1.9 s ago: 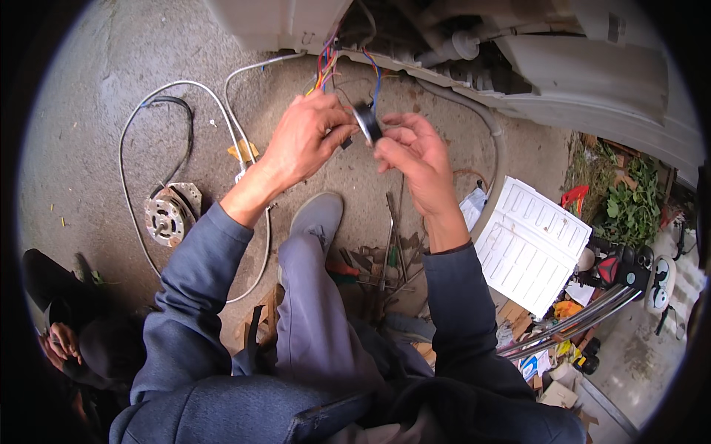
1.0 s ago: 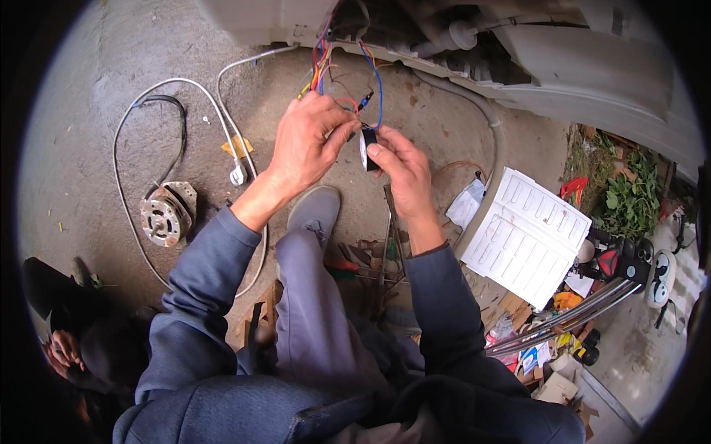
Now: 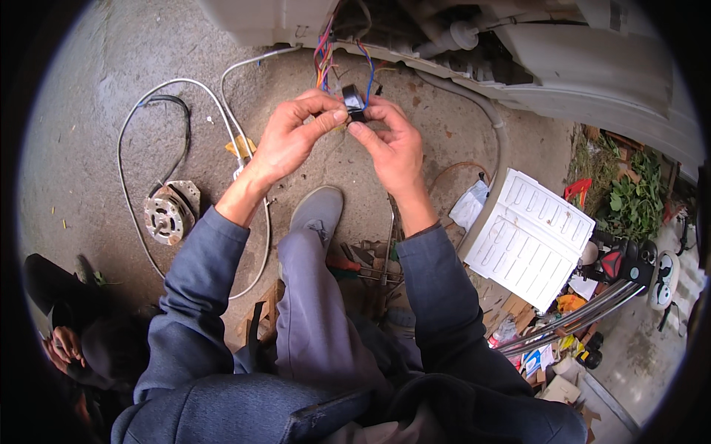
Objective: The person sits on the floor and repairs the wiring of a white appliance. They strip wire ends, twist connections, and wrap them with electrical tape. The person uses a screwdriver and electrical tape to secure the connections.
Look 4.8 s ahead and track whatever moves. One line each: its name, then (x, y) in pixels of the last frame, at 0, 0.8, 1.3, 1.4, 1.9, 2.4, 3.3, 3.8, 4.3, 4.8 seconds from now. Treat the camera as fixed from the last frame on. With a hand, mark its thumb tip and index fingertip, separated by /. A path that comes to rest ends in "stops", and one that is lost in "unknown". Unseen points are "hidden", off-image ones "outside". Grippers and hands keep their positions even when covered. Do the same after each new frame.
black electrical tape roll: (353, 100) (372, 129) (362, 159) hidden hidden hidden (429, 373) (455, 417) hidden hidden
bundle of colored wires: (332, 90) (334, 94) (342, 87) (344, 85) (362, 93) (347, 85) (309, 48) (337, 78) stops
left hand: (342, 119)/(344, 116) (338, 94)/(340, 99) (353, 103)/(353, 114) (358, 106)/(352, 120) (367, 103)/(368, 118) (349, 96)/(349, 112) (290, 68)/(296, 54) (348, 193)/(350, 163) (334, 212)/(341, 182) (333, 245)/(337, 205)
right hand: (353, 127)/(359, 110) (374, 150)/(387, 144) (356, 135)/(365, 119) (349, 128)/(353, 115) (344, 157)/(357, 167) (332, 220)/(325, 206) (445, 373)/(449, 362) (462, 425)/(464, 414) (418, 411)/(417, 406) (356, 367)/(366, 367)

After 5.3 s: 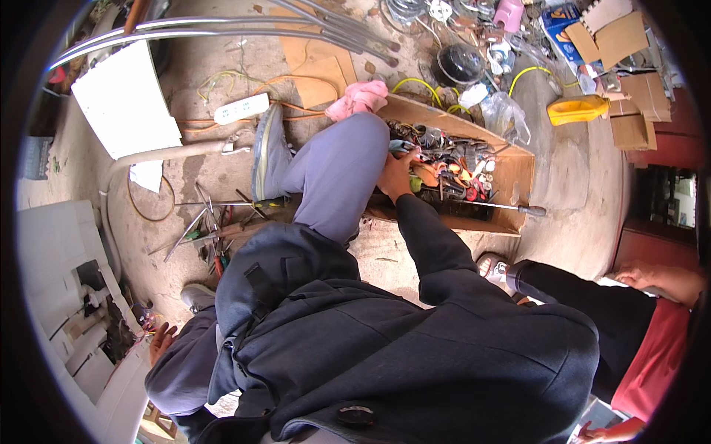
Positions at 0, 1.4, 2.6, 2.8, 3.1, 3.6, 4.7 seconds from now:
left hand: (163, 334)/(161, 320) (170, 344)/(165, 328) (168, 344)/(170, 332) (170, 352)/(171, 339) (172, 353)/(171, 340) (177, 357)/(177, 345) (186, 356)/(185, 344)
right hand: (368, 168)/(382, 153) (424, 146)/(430, 140) (417, 202)/(440, 167) (400, 200)/(423, 157) (408, 180)/(413, 159) (435, 152)/(440, 138) (402, 186)/(401, 186)

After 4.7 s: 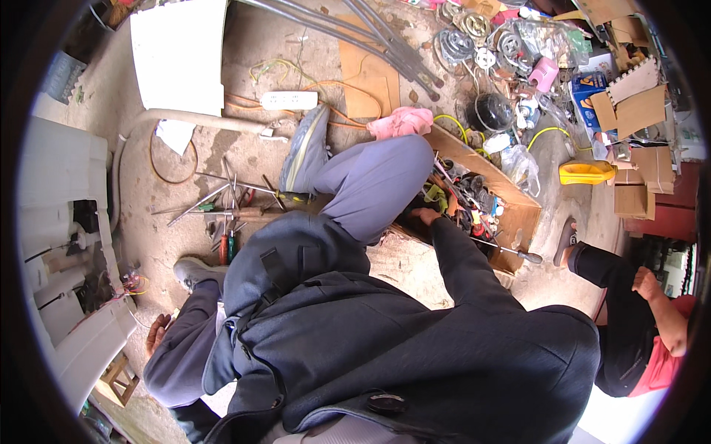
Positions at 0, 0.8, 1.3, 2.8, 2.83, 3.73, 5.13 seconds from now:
green electrical tape roll: hidden (448, 115) (123, 181) (177, 256) (177, 256) (177, 256) (197, 239)
bundle of colored wires: (132, 283) (132, 283) (132, 283) (134, 280) (131, 282) (115, 286) (121, 290)
left hand: (168, 326)/(168, 315) (148, 316)/(148, 307) (175, 333)/(168, 325) (130, 286)/(129, 283) (130, 286)/(129, 282) (113, 284)/(113, 282) (117, 293)/(119, 287)
right hand: (410, 213)/(409, 213) (449, 113)/(434, 108) (151, 154)/(143, 150) (123, 274)/(120, 270) (124, 276)/(122, 271) (110, 276)/(112, 274) (201, 226)/(195, 222)

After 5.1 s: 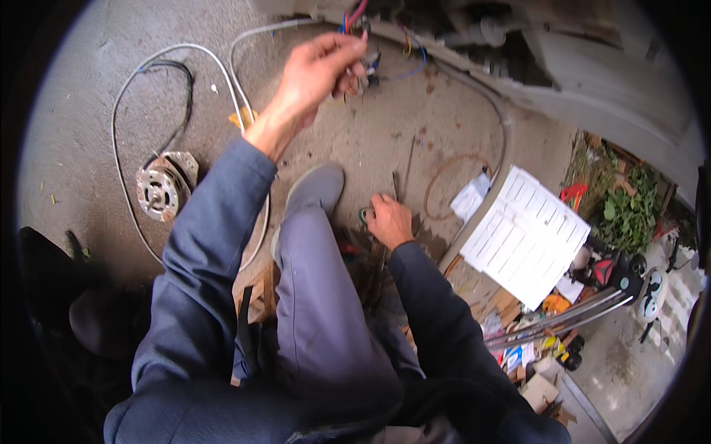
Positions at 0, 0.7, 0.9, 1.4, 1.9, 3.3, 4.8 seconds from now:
green electrical tape roll: (366, 216) (395, 84) (390, 86) (386, 90) (387, 92) (372, 63) (334, 54)
bundle of colored wires: (361, 58) (360, 45) (361, 45) (361, 46) (357, 47) (351, 38) (346, 43)
left hand: (361, 44)/(364, 47) (379, 68)/(372, 63) (375, 75)/(372, 65) (370, 79)/(371, 65) (365, 80)/(367, 68) (351, 63)/(359, 63) (345, 77)/(363, 78)
right hand: (371, 208)/(378, 200) (397, 99)/(407, 84) (390, 104)/(400, 86) (387, 106)/(391, 87) (400, 101)/(403, 84) (383, 78)/(389, 63) (377, 50)/(369, 55)

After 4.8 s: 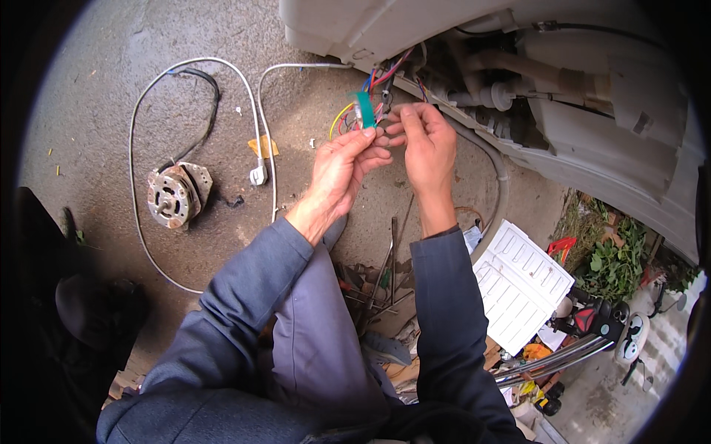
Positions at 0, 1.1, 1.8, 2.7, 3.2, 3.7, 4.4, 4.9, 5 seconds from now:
green electrical tape roll: (364, 110) (383, 128) (372, 123) (367, 123) (391, 133) (362, 120) (388, 130) (370, 118) (361, 127)
bundle of colored wires: (374, 100) (366, 103) (372, 102) (370, 105) (368, 109) (370, 101) (371, 109) (361, 115) (372, 105)
left hand: (367, 129)/(382, 132) (368, 131)/(369, 139) (367, 121)/(372, 136) (372, 135)/(374, 142) (367, 139)/(365, 139) (376, 141)/(378, 150) (373, 129)/(378, 144) (378, 145)/(374, 156) (380, 145)/(379, 156)
right hand: (400, 110)/(391, 112) (405, 120)/(398, 133) (380, 133)/(382, 129) (373, 114)/(373, 122) (396, 121)/(395, 134) (373, 113)/(380, 122) (398, 122)/(399, 132) (380, 115)/(390, 125) (370, 111)/(385, 129)

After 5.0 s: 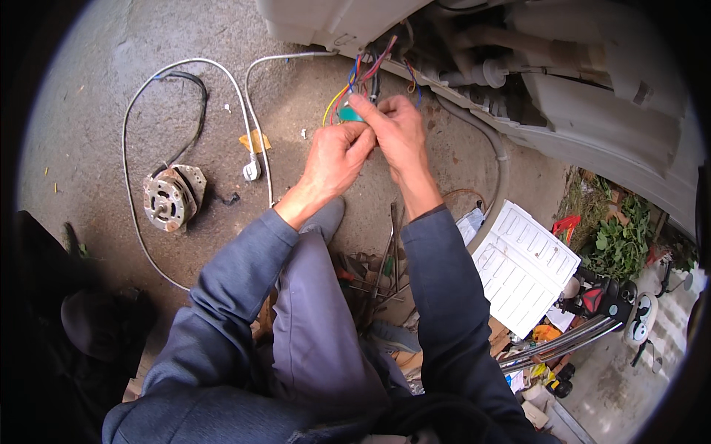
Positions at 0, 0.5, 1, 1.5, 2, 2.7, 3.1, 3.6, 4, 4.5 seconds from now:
green electrical tape roll: (351, 113) (345, 110) (354, 110) (366, 120) (366, 132) (397, 137) (396, 135) (414, 151) (444, 180) (415, 129)
bundle of colored wires: (360, 90) (359, 91) (364, 92) (363, 96) (353, 98) (377, 97) (369, 98) (382, 100) (371, 91) (375, 91)
left hand: (371, 130)/(371, 141) (364, 113)/(368, 141) (340, 97)/(353, 126) (351, 114)/(348, 142) (354, 122)/(339, 136) (379, 128)/(372, 128) (396, 123)/(382, 133) (408, 112)/(411, 120) (393, 103)/(397, 112) (391, 108)/(386, 115)
right hand: (359, 96)/(376, 113) (374, 101)/(363, 113) (352, 116)/(361, 113) (366, 127)/(383, 106) (368, 139)/(378, 130) (391, 131)/(399, 128) (391, 134)/(400, 136) (393, 148)/(405, 161) (421, 163)/(421, 173) (394, 121)/(409, 120)

